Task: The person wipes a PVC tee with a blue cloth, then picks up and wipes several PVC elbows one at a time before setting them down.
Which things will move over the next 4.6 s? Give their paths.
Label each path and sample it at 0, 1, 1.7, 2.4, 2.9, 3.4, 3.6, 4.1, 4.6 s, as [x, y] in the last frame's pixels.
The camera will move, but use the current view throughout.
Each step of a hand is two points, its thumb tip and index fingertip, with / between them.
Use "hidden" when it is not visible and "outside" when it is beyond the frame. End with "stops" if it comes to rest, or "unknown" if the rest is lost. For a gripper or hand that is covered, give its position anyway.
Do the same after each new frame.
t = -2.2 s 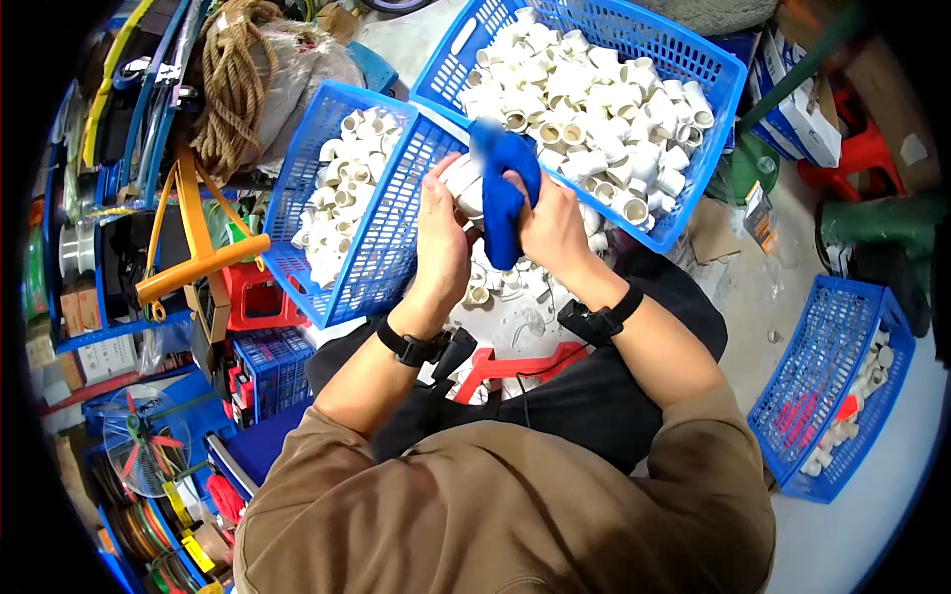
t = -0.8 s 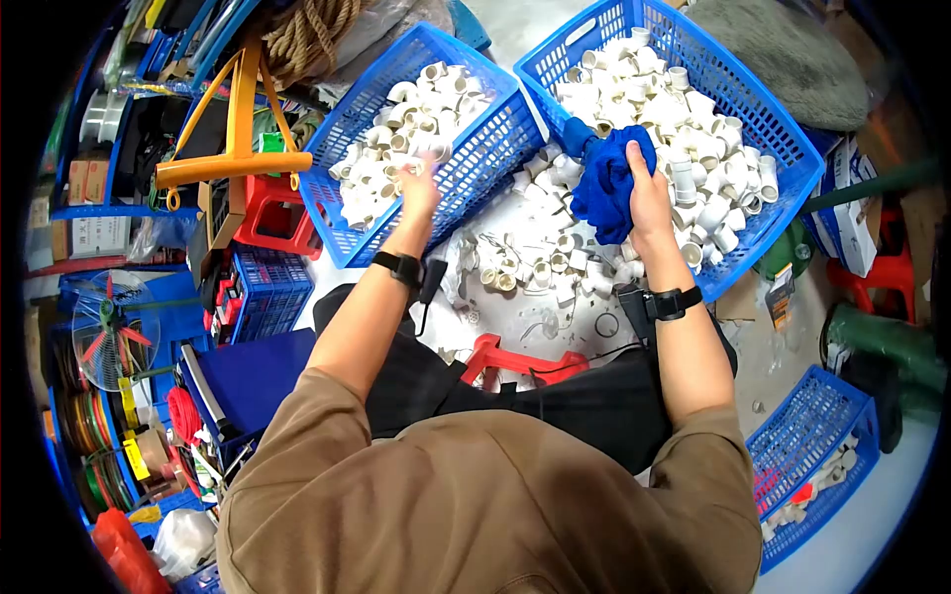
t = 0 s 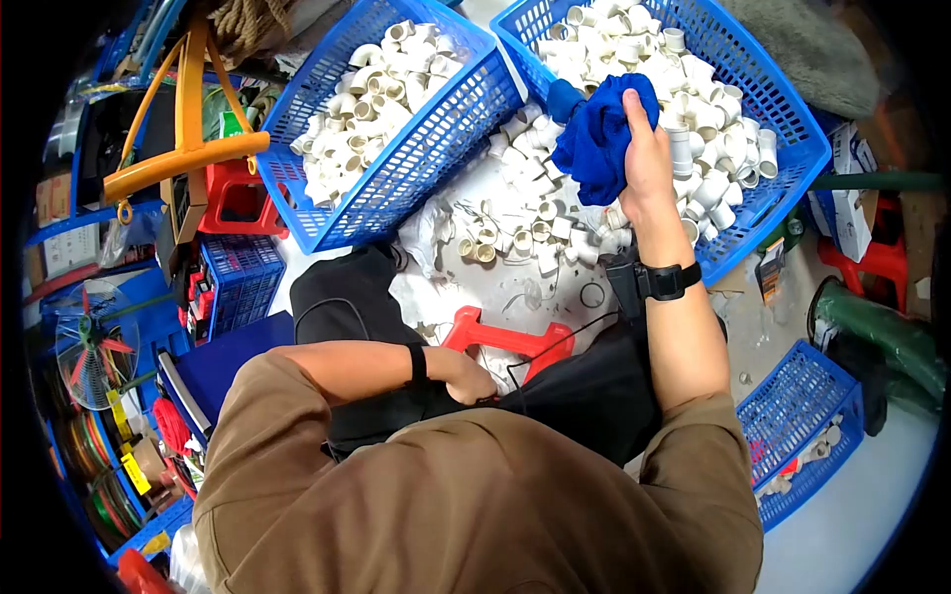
blue cloth: [599, 140] [667, 126] [543, 143] [580, 196] [616, 211] [627, 235] [631, 207] [652, 213] [812, 224]
white PVC elbow: hidden [516, 155] [526, 157] [554, 164] [590, 178] [582, 208] [591, 172] [643, 183] hidden
left hand: [464, 398]/[468, 396] [530, 166]/[522, 160] [528, 133]/[539, 128] [566, 173]/[550, 145] [592, 162]/[568, 120] [568, 99]/[582, 141] [567, 112]/[591, 139] [654, 160]/[640, 162] [620, 152]/[602, 157]
right hand: [631, 89]/[604, 95] [731, 124]/[677, 76] [534, 170]/[547, 111] [594, 175]/[585, 149] [644, 182]/[611, 156] [594, 266]/[637, 182] [604, 223]/[651, 175] [688, 183]/[654, 168] [853, 249]/[849, 199]

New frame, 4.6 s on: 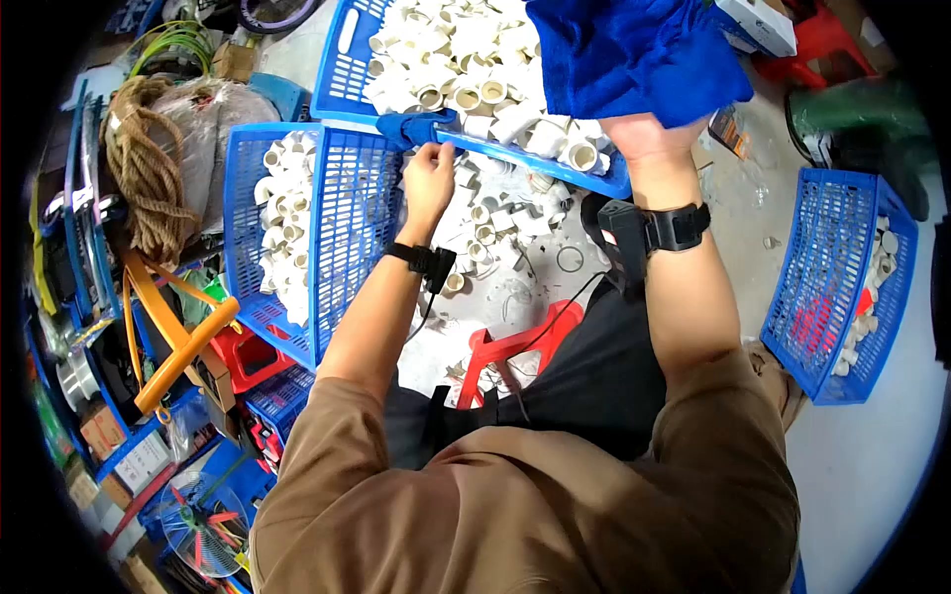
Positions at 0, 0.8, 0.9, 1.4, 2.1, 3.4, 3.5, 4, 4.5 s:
blue cloth: [632, 56] [602, 65] [582, 61] [387, 203] [417, 250] [406, 241] [426, 226] [562, 164] [604, 62]
white PVC elbow: hidden hidden hidden [356, 231] [370, 244] [383, 213] [385, 210] hidden hidden
left hand: [452, 141]/[448, 154] [488, 161]/[483, 155] [484, 167]/[474, 162] [390, 239]/[327, 216] [374, 243]/[355, 203] [354, 201]/[394, 180] [379, 210]/[390, 186] [471, 100]/[509, 99] [508, 192]/[511, 208]
right hand: [711, 36]/outside [556, 129]/[564, 112] [542, 121]/[547, 107] [402, 188]/[372, 175] [384, 203]/[381, 197] [401, 235]/[403, 181] [406, 211]/[407, 166] [535, 138]/[502, 102] [627, 60]/[579, 37]

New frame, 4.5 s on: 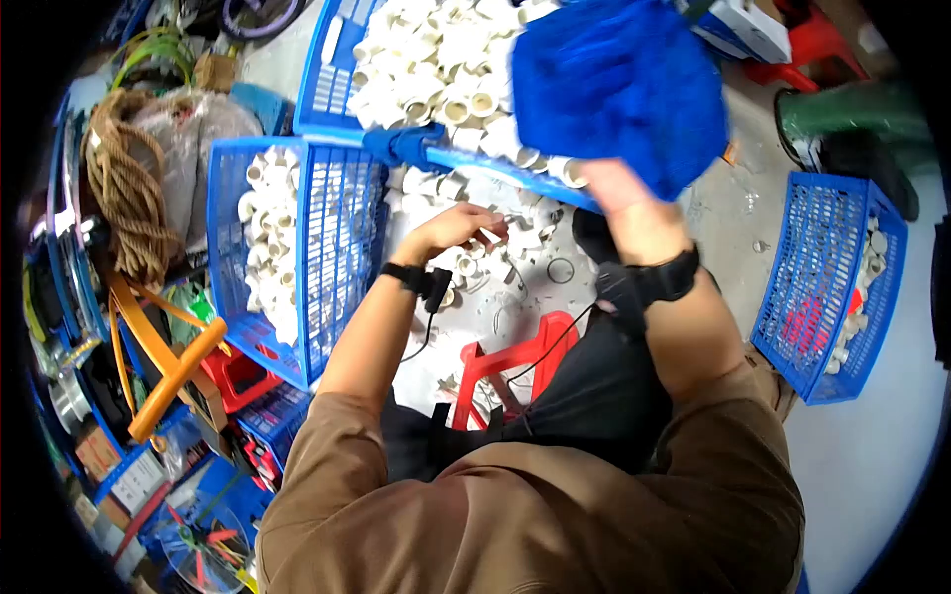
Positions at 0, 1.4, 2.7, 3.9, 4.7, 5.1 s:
blue cloth: [620, 92] [406, 180] [388, 245] [371, 263] [416, 254] [515, 149]
white PVC elbow: hidden [386, 206] [353, 261] [323, 255] [373, 223] hidden
left hand: [502, 213]/[505, 228] [349, 200]/[378, 187] [319, 257]/[315, 234] [323, 247]/[331, 226] [356, 222]/[379, 204] [446, 132]/[480, 126]
right hand: [647, 92]/[592, 62] [394, 205]/[403, 140] [401, 235]/[384, 181] [362, 280]/[367, 197] [386, 215]/[408, 173] [532, 99]/[495, 103]

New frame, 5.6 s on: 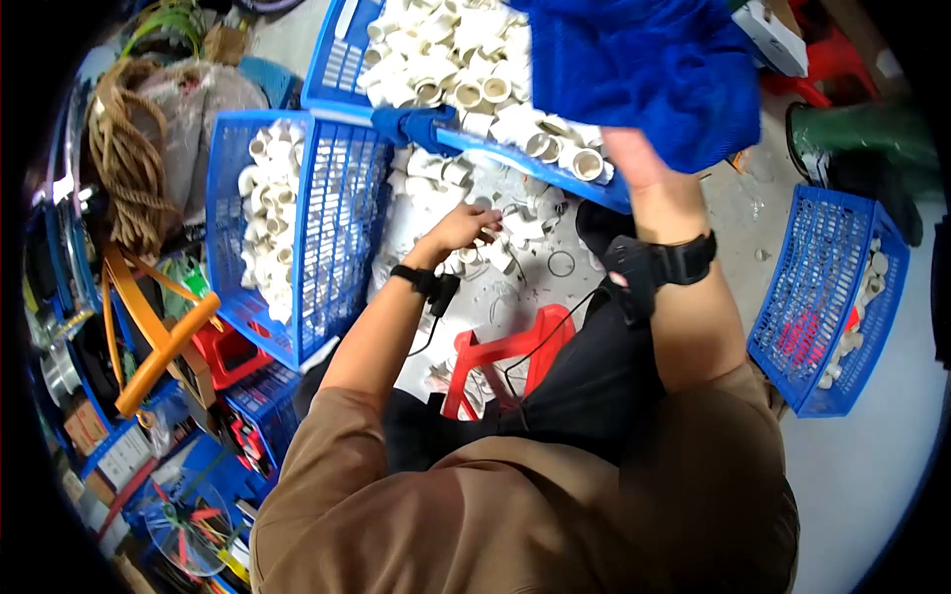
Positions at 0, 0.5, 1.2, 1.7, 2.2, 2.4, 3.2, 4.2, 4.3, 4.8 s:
blue cloth: [642, 74] [570, 57] [562, 79] [241, 331] [236, 386] [240, 396] [263, 439] [248, 435] [249, 432] [249, 449]
white PVC elbow: hidden hidden [462, 200] [270, 295] [244, 360] [230, 380] [251, 414] [237, 426] [242, 426] [257, 430]
left hand: [499, 208]/[501, 222] [520, 194]/[508, 179] [468, 195]/[464, 186] [281, 311]/[271, 308] [247, 366]/[248, 359] [234, 389]/[232, 377] [260, 418]/[242, 383] [223, 428]/[214, 397] [222, 423]/[215, 393] [225, 391]/[227, 369]
right hand: [714, 61]/[645, 7] [565, 71]/[576, 29] [649, 78]/[575, 36] [248, 351]/[224, 295] [260, 397]/[216, 378] [248, 411]/[222, 370] [237, 434]/[232, 397] [224, 431]/[224, 398] [222, 428]/[231, 398] [242, 452]/[224, 415]

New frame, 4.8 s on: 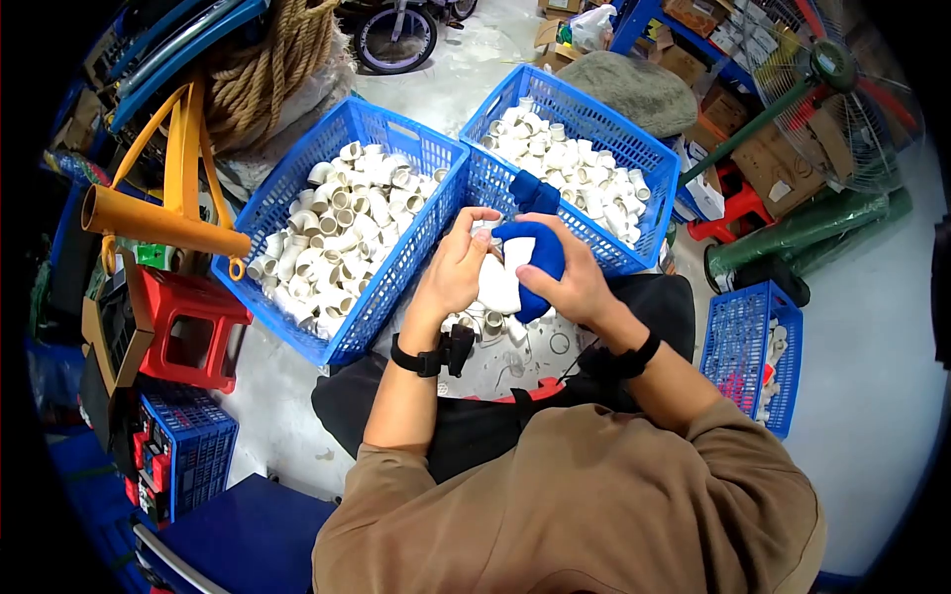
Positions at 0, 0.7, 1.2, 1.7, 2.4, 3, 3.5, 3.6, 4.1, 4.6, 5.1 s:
blue cloth: [536, 264] [545, 280] [534, 238] [524, 260] [599, 234] [603, 200] [622, 203] [620, 202] [598, 202] [621, 203] [621, 204]
white PVC elbow: [504, 275] [511, 285] [508, 212] [487, 256] hidden hidden hidden hidden hidden hidden hidden
left hand: [485, 223]/[493, 211] [481, 245]/[474, 243] [501, 230]/[490, 200] [435, 230]/[463, 229] [459, 240]/[468, 244] [482, 240]/[478, 243] [496, 224]/[485, 219] [495, 223]/[484, 218] [489, 263]/[469, 254] [497, 267]/[483, 251] [509, 261]/[498, 265]
right hand: [519, 267]/[524, 221] [538, 221]/[513, 246] [537, 210]/[538, 199] [533, 217]/[516, 223] [633, 214]/[604, 189] [634, 202]/[610, 190] [659, 198]/[632, 186] [654, 192]/[628, 187] [637, 196]/[613, 184] [656, 193]/[632, 183] [630, 187]/[611, 185]

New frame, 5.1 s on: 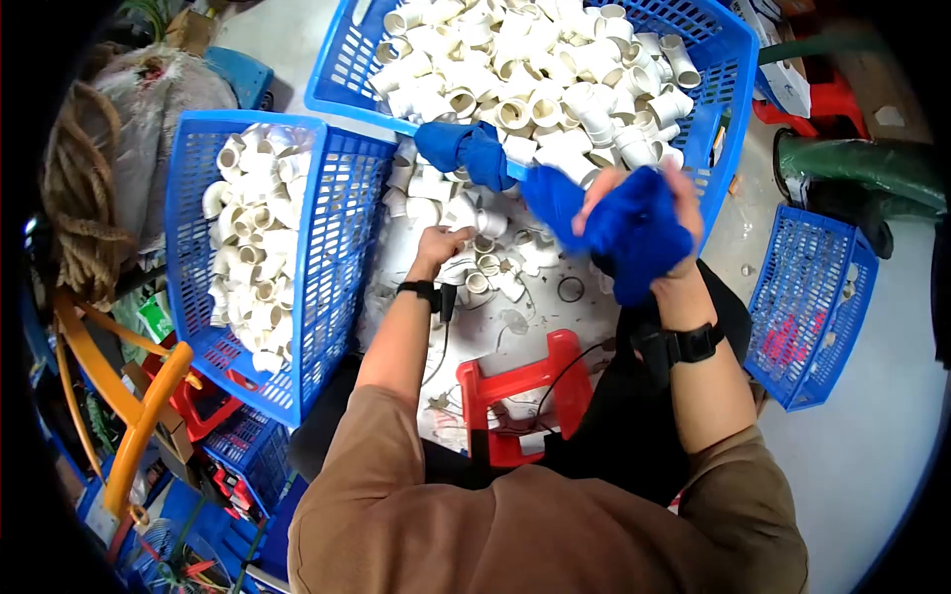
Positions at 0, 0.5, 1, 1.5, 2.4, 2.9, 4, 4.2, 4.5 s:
blue cloth: [624, 227] [543, 358] [544, 364] [562, 389] [553, 427] [578, 443] [550, 336] [535, 353] [424, 417]
large white PVC elbow: hidden [488, 294] [490, 314] [513, 364] [520, 399] [549, 415] [525, 282] [543, 301] [624, 246]
small white PVC tee: [464, 238] [431, 308] [423, 328] [429, 360] [471, 454] [496, 462] hidden hidden hidden
left hand: [470, 229]/[458, 232] [435, 341]/[452, 297] [445, 354]/[436, 342] [447, 389]/[436, 361] [475, 467]/[428, 389] [471, 441]/[483, 413] [522, 378]/[487, 327] [514, 358]/[491, 340] [393, 425]/[352, 406]
right hand: [653, 173]/[604, 169] [500, 354]/[499, 251] [505, 352]/[517, 290] [528, 389]/[536, 325] [533, 414]/[540, 352] [586, 399]/[561, 367] [546, 271]/[540, 255] [585, 293]/[547, 283] [667, 236]/[611, 229]

